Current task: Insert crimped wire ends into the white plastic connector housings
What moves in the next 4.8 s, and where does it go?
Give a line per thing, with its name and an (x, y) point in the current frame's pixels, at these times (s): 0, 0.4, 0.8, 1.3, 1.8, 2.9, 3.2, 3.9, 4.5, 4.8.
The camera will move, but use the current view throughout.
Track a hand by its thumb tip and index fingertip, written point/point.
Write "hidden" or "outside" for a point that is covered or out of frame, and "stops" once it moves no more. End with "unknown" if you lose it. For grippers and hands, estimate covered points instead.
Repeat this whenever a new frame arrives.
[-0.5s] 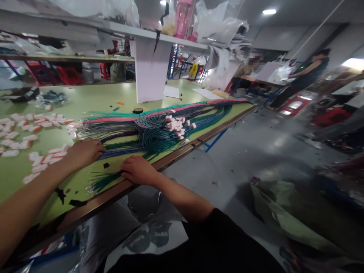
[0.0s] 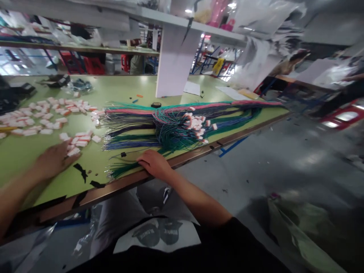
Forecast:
white plastic connector housing: hidden (69, 156) (85, 150) (119, 155) (115, 155) (119, 159) (119, 160) (118, 163) (119, 159) (119, 158)
green crimped wire: (134, 162) (147, 147) (121, 158) (129, 155) (126, 157) (126, 161) (127, 161) (134, 162) hidden hidden
blue crimped wire: hidden hidden hidden hidden hidden hidden hidden (148, 143) (133, 140) (112, 151)
left hand: (77, 149)/(70, 141) (77, 156)/(74, 146) (86, 154)/(91, 143) (119, 158)/(128, 150) (119, 160)/(119, 151) (122, 164)/(122, 156) (122, 165)/(121, 158) (120, 168)/(121, 160) (123, 163)/(123, 156) (123, 162)/(123, 155)
right hand: (138, 160)/(136, 163) (147, 148)/(145, 147) (122, 158)/(118, 159) (130, 156)/(126, 155) (128, 157)/(127, 161) (127, 162)/(128, 168) (126, 163)/(127, 169) (150, 143)/(151, 144) (135, 141)/(133, 140) (114, 151)/(112, 154)

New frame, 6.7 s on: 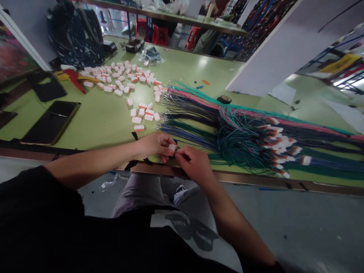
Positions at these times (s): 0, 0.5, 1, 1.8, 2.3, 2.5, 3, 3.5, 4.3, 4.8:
dark green crimped wire: hidden hidden (199, 129) (181, 140) (182, 153) (181, 154) (181, 153) (177, 153) (179, 153) (177, 149)
left hand: (177, 156)/(174, 147) (175, 162)/(176, 154) (174, 163)/(175, 155) (176, 156)/(177, 148) (176, 155)/(176, 147) (175, 154)/(176, 147) (175, 154)/(175, 146) (176, 155)/(176, 148) (179, 155)/(176, 148) (177, 150)/(174, 145)
right hand: (176, 153)/(174, 158) (198, 130)/(196, 132) (202, 127)/(199, 129) (184, 141)/(179, 143) (185, 154)/(182, 158) (184, 154)/(182, 158) (185, 154)/(182, 157) (179, 154)/(176, 159) (180, 155)/(176, 158) (179, 149)/(177, 154)

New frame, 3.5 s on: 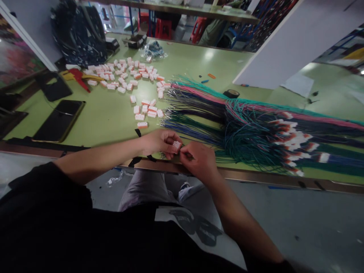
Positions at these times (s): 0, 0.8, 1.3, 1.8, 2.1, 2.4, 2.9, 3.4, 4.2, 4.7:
white plastic connector housing: (177, 146) (178, 147) (177, 142) (178, 146) (178, 148) (178, 147) (179, 147) (180, 147) (175, 129) (175, 128)
black crimped wire: hidden hidden hidden hidden hidden hidden hidden (188, 105) (184, 126) (183, 131)
left hand: (180, 152)/(180, 145) (182, 151)/(180, 145) (181, 147)/(178, 142) (183, 151)/(180, 144) (182, 155)/(180, 147) (182, 153)/(180, 146) (182, 153)/(181, 146) (184, 153)/(181, 147) (180, 135)/(177, 128) (180, 134)/(177, 127)
right hand: (183, 151)/(180, 156) (184, 152)/(180, 155) (183, 145)/(181, 151) (201, 119)/(197, 124) (205, 113)/(202, 114) (209, 113)/(203, 113) (200, 112)/(196, 113) (193, 106)/(190, 108) (187, 126)/(184, 129) (185, 131)/(186, 134)

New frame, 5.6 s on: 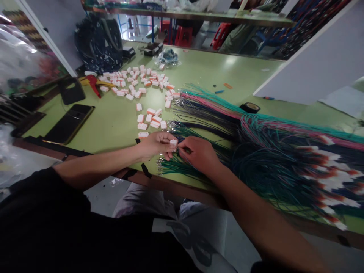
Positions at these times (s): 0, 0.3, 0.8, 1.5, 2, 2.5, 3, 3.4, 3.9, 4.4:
white plastic connector housing: (173, 143) (174, 142) (174, 144) (174, 143) (176, 145) (178, 138) (178, 137) (178, 141) (181, 147) (181, 148)
gray crimped wire: hidden hidden hidden (222, 111) (182, 135) (191, 138) (188, 138) (183, 142) hidden hidden
left hand: (181, 149)/(176, 144) (180, 149)/(176, 143) (180, 148)/(176, 144) (181, 149)/(177, 144) (181, 153)/(178, 146) (183, 145)/(181, 137) (183, 145)/(181, 137) (183, 147)/(180, 141) (186, 152)/(184, 148) (186, 153)/(185, 148)
right hand: (180, 147)/(180, 152) (183, 146)/(183, 150) (183, 146)/(180, 150) (225, 112)/(220, 112) (186, 137)/(180, 138) (195, 139)/(193, 143) (190, 140)/(192, 145) (184, 144)/(185, 148) (226, 106)/(221, 109) (225, 108)/(221, 109)

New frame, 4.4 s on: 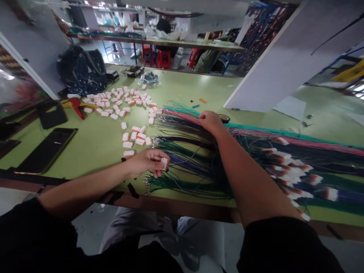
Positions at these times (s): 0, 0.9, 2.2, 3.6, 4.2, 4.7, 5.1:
white plastic connector housing: (164, 162) (162, 153) (162, 154) (162, 155) (162, 154) (164, 157) (161, 154)
pink crimped wire: (198, 118) (172, 148) (173, 154) (171, 155) (172, 153) (168, 156) (165, 152)
left hand: (168, 167)/(168, 161) (167, 158)/(166, 152) (167, 160)/(166, 152) (168, 159)/(166, 154) (167, 158)/(165, 153) (169, 161)/(165, 156) (167, 158)/(163, 153)
right hand: (200, 120)/(198, 121) (174, 149)/(174, 152) (175, 155)/(178, 159) (174, 156)/(175, 160) (174, 153)/(174, 157) (169, 156)/(168, 160) (167, 153)/(166, 159)

